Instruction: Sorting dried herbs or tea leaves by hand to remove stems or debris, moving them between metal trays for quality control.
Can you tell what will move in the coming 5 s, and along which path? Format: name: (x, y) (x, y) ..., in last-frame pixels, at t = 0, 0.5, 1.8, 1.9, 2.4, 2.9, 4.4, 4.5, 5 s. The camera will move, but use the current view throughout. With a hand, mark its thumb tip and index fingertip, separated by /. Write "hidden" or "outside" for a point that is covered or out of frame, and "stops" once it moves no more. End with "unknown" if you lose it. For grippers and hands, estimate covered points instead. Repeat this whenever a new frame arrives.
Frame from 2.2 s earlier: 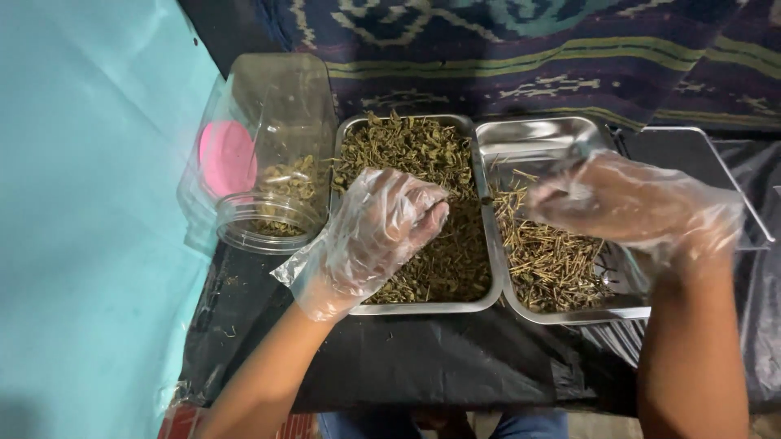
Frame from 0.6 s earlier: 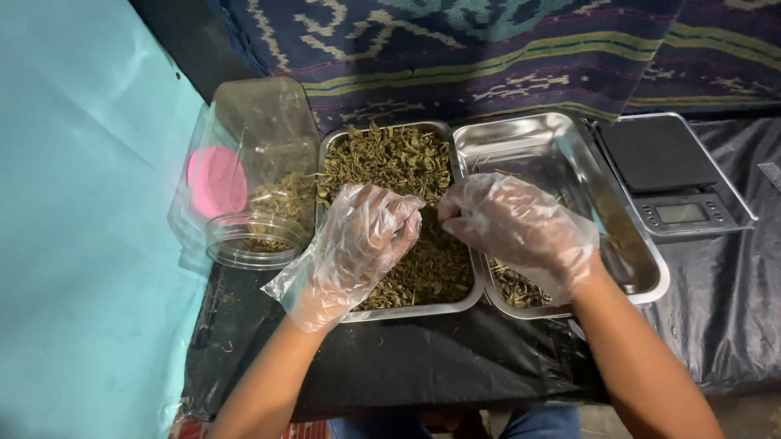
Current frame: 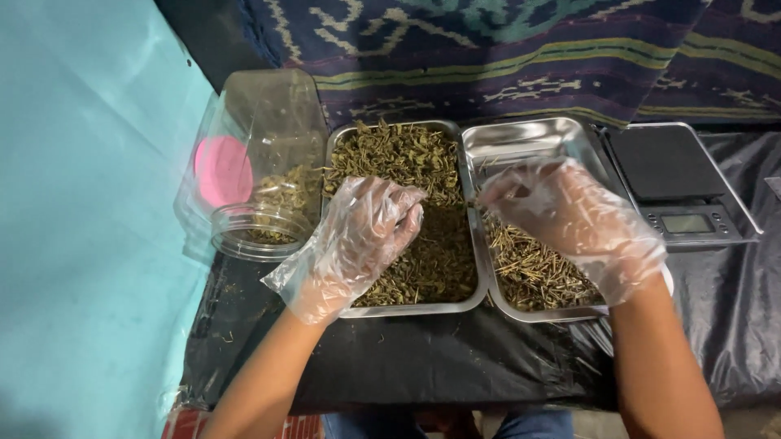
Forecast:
left hand: (413, 202)/(418, 195) (403, 197)/(412, 189) (405, 205)/(398, 203) (404, 204)/(397, 203) (406, 197)/(406, 196) (406, 198)/(405, 192) (400, 203)/(409, 194) (398, 203)/(409, 194) (404, 213)/(403, 210)
right hand: (531, 181)/(518, 184) (488, 213)/(461, 206) (404, 220)/(402, 208) (404, 225)/(401, 211) (476, 213)/(465, 203) (498, 208)/(433, 205) (485, 215)/(465, 241) (492, 225)/(464, 244) (507, 244)/(454, 263)

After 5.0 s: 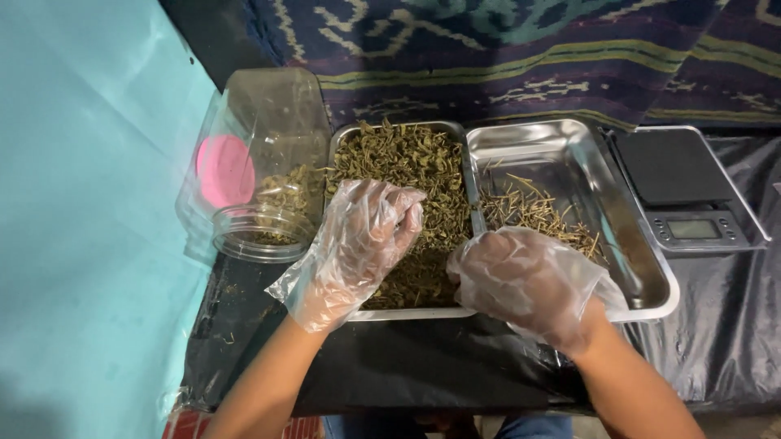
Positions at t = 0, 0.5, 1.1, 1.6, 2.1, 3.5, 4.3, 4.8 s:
left hand: (411, 210)/(410, 207) (447, 231)/(434, 220) (413, 235)/(418, 213) (290, 255)/(292, 251) (327, 317)/(333, 306) (390, 257)/(407, 233) (286, 242)/(291, 236) (395, 248)/(402, 227)
right hand: (515, 243)/(462, 262) (494, 192)/(463, 204) (493, 201)/(459, 200) (497, 203)/(462, 199) (452, 241)/(444, 233) (509, 213)/(490, 209) (488, 208)/(468, 192) (458, 225)/(453, 211)

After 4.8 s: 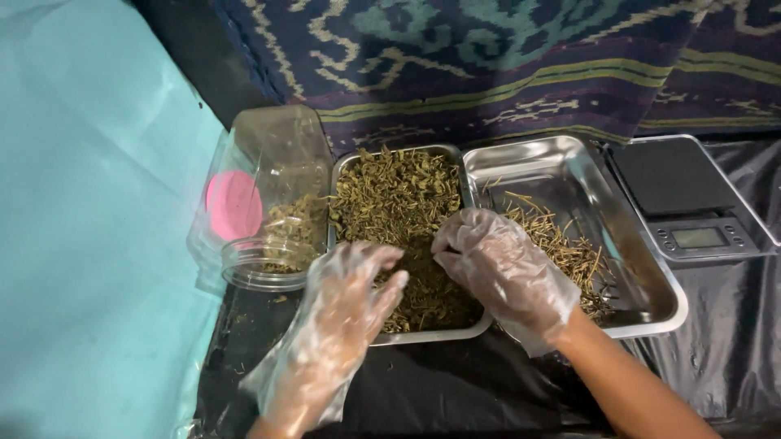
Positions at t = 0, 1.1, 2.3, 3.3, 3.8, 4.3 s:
left hand: (392, 278)/(397, 258) (388, 262)/(399, 244) (390, 234)/(384, 226) (390, 237)/(388, 235) (391, 235)/(389, 235) (388, 241)/(384, 240)
right hand: (452, 251)/(447, 238) (478, 252)/(452, 241) (439, 222)/(430, 223) (563, 151)/(477, 190) (520, 206)/(478, 211) (447, 209)/(428, 204)

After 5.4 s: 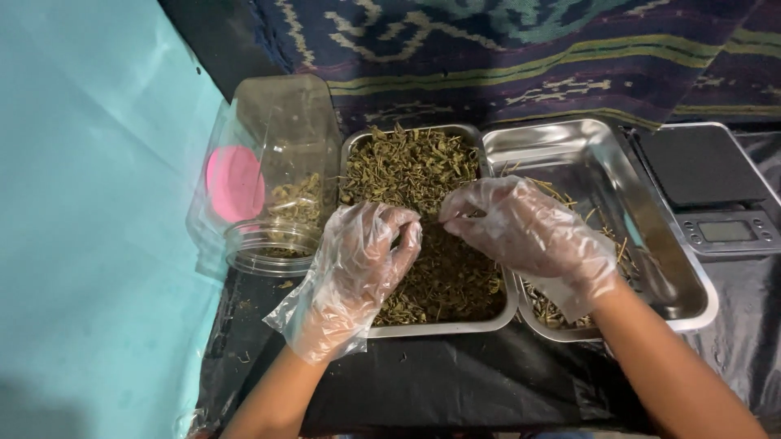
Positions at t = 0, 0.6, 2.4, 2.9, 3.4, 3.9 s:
left hand: (421, 218)/(407, 226) (445, 249)/(429, 237) (425, 237)/(419, 225) (417, 231)/(416, 229) stops
right hand: (494, 165)/(488, 160) (499, 176)/(500, 174) (584, 153)/(522, 183) (531, 205)/(496, 203) (570, 162)/(546, 170) (502, 253)/(473, 242)

